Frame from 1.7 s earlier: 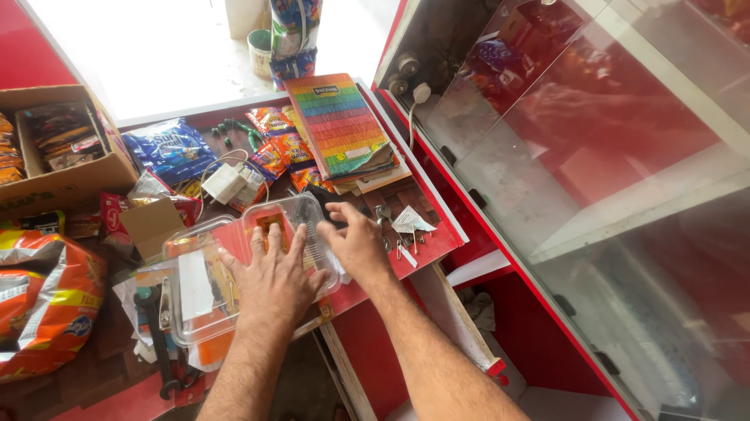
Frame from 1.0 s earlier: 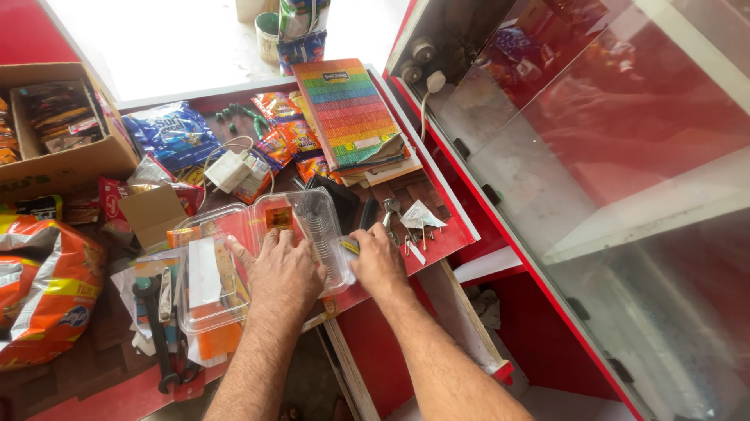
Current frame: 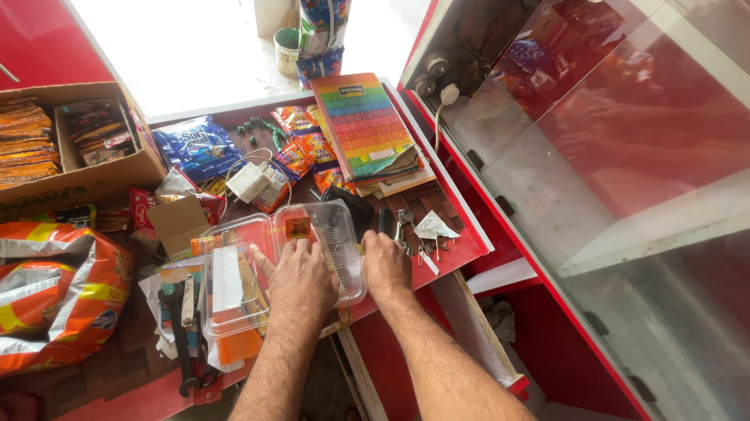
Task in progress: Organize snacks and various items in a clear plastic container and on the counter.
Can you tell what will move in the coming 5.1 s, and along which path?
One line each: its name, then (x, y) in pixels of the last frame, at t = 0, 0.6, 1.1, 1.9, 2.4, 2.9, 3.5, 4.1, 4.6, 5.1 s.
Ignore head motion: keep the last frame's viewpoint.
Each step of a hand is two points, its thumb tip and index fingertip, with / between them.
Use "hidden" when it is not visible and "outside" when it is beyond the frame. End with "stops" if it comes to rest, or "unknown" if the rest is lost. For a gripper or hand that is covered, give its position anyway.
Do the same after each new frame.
black oblong folding tool: (386, 222) (386, 222) (386, 222) (386, 222) (382, 230) (384, 215) (347, 214) (343, 253) stops
small yellow stick-shaped item: (361, 248) hidden hidden (336, 261) (336, 261) (336, 261) hidden hidden hidden hidden
left hand: (324, 275)/(316, 260) (322, 278)/(302, 218) (311, 259)/(311, 224) (315, 267)/(325, 248) (314, 264)/(325, 243) (318, 269)/(330, 245) (330, 269)/(325, 250) (349, 252)/(327, 221) (334, 269)/(324, 228) (335, 265)/(324, 234)
right hand: (368, 256)/(369, 246) (328, 219)/(328, 215) (347, 235)/(344, 221) (401, 226)/(390, 220) (383, 252)/(384, 233) (382, 251)/(381, 233) (361, 227)/(362, 223) (390, 230)/(386, 223) (393, 249)/(398, 232) (379, 252)/(381, 228)

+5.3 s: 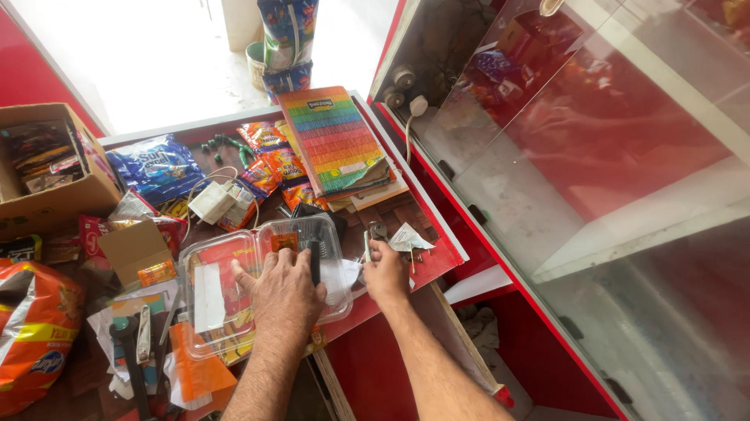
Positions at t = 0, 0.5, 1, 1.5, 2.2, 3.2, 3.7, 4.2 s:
clear plastic clamshell container: (264, 284) (260, 286) (246, 305) (250, 306) (240, 298) (246, 301) (247, 304) (254, 298)
pale green thin stick: (367, 247) (355, 241) (331, 260) (342, 260) stops
left hand: (315, 288)/(302, 255) (305, 281)/(303, 256) (308, 303)/(284, 289) (298, 307)/(301, 288) (293, 268)/(294, 261) (304, 279)/(288, 276) (351, 311)/(308, 278) (341, 289)/(311, 267)
right hand: (366, 263)/(370, 241) (359, 245)/(348, 239) (346, 267)/(343, 260) (366, 267)/(360, 258) (360, 269)/(362, 252) (359, 275)/(363, 263) (384, 273)/(392, 258) (378, 274)/(383, 261)

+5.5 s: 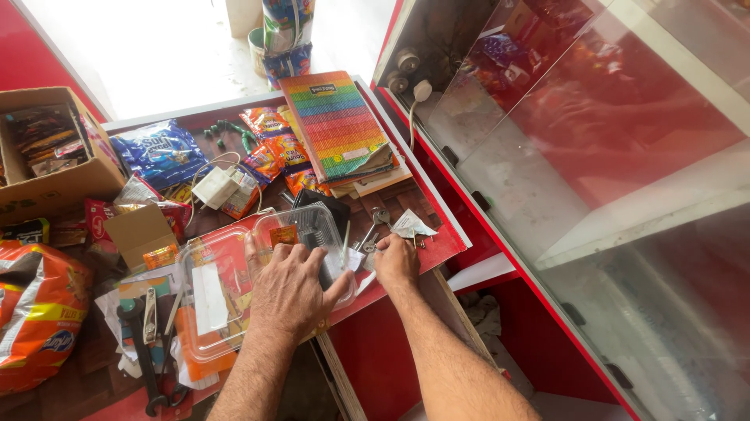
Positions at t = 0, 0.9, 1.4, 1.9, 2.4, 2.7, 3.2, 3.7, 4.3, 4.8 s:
clear plastic clamshell container: (264, 278) (281, 255) (274, 263) (271, 267) (264, 269) (269, 266) (273, 272) stops
bunch of matchsticks: (416, 242) (377, 246) (378, 230) (382, 224) (392, 236) (385, 229) (375, 224) hidden hidden hidden
left hand: (349, 273)/(321, 255) (347, 288)/(353, 248) (355, 312)/(343, 267) (353, 265)/(349, 246) (357, 290)/(358, 249) (372, 280)/(359, 247) (356, 230)/(349, 236) (339, 224)/(338, 212) (348, 238)/(350, 223) (320, 228)/(317, 221)
right hand: (378, 254)/(382, 248) (379, 252)/(381, 246) (381, 239)/(381, 234) (383, 226)/(383, 223) (386, 240)/(385, 226) (378, 238)/(384, 220) (378, 231)/(379, 221) (378, 239)/(375, 233) (371, 241)/(376, 243) (320, 236)/(322, 218)

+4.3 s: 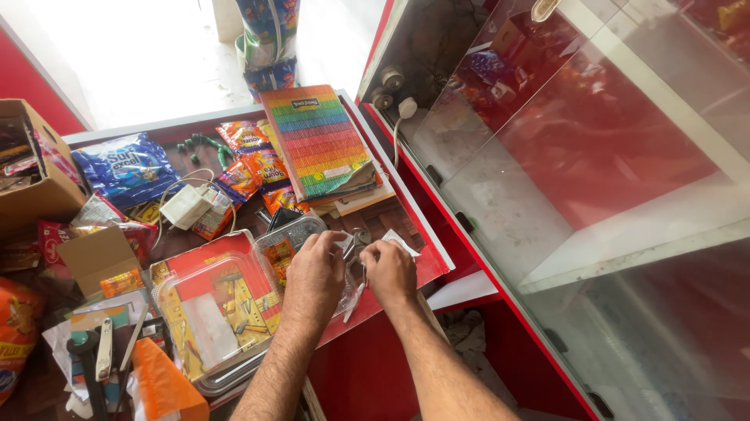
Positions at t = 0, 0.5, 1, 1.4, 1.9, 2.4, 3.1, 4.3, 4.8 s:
bunch of matchsticks: hidden hidden hidden hidden (395, 263) (385, 253) (381, 236) (366, 235) (365, 234)
left hand: (339, 253)/(342, 239) (311, 243)/(308, 235) (296, 245)/(294, 230) (355, 235)/(356, 227) (379, 236)/(372, 228) (379, 231)/(371, 230) (379, 238)/(380, 237) (357, 231)/(364, 225) (352, 238)/(359, 236)
right hand: (362, 255)/(367, 257) (311, 251)/(313, 233) (329, 236)/(327, 231) (388, 238)/(386, 233) (405, 261)/(402, 253) (394, 265)/(389, 255) (394, 239)/(391, 233) (384, 262)/(384, 253) (389, 249)/(388, 242)

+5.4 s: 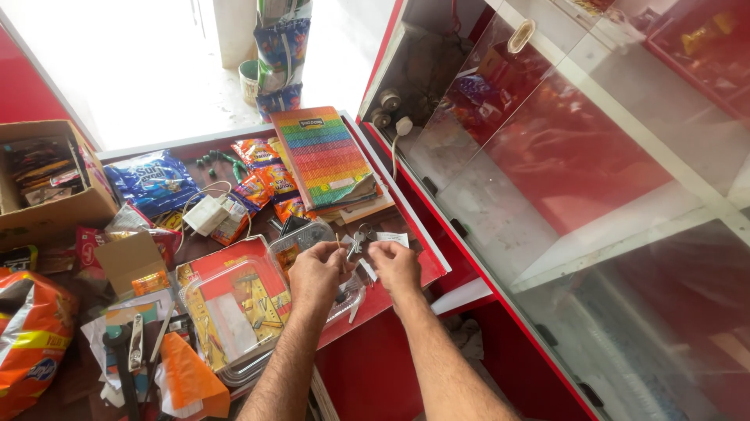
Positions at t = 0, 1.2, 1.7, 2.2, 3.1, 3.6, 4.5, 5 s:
bunch of matchsticks: (348, 248) (337, 259) hidden hidden hidden hidden hidden hidden
left hand: (341, 250)/(344, 247) (308, 253)/(314, 248) (353, 251)/(356, 247) (405, 271)/(403, 263) (408, 270)/(408, 266) (414, 267)/(405, 265) (409, 265)/(411, 265) (380, 252)/(378, 253)
right hand: (372, 253)/(371, 247) (366, 243)/(358, 239) (414, 244)/(405, 241) (429, 271)/(426, 262) (420, 269)/(418, 265) (427, 269)/(433, 257) (421, 265)/(416, 261) (385, 255)/(381, 251)

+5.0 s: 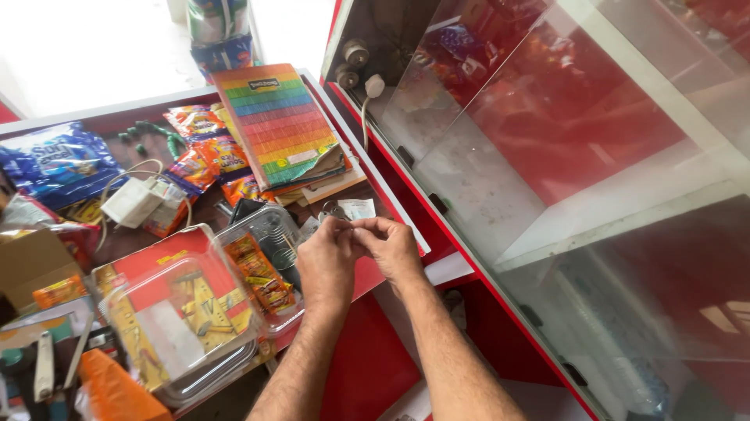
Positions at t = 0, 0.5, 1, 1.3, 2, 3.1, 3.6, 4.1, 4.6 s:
clear plastic clamshell container: (232, 287) (232, 287) (232, 287) (232, 287) (232, 287) (232, 287) (232, 287) (232, 287) (242, 260)
left hand: (349, 228)/(347, 228) (287, 255)/(286, 247) (373, 323)/(374, 327) (373, 338)/(371, 332) (368, 309)/(365, 305) (365, 283)/(371, 284) (338, 258)/(337, 251) (346, 256)/(340, 249) (297, 267)/(287, 252)
right hand: (356, 231)/(352, 227) (316, 253)/(314, 249) (386, 303)/(386, 297) (404, 327)/(403, 318) (393, 325)/(391, 325) (369, 288)/(370, 287) (341, 258)/(341, 255) (344, 252)/(344, 248) (323, 259)/(313, 250)

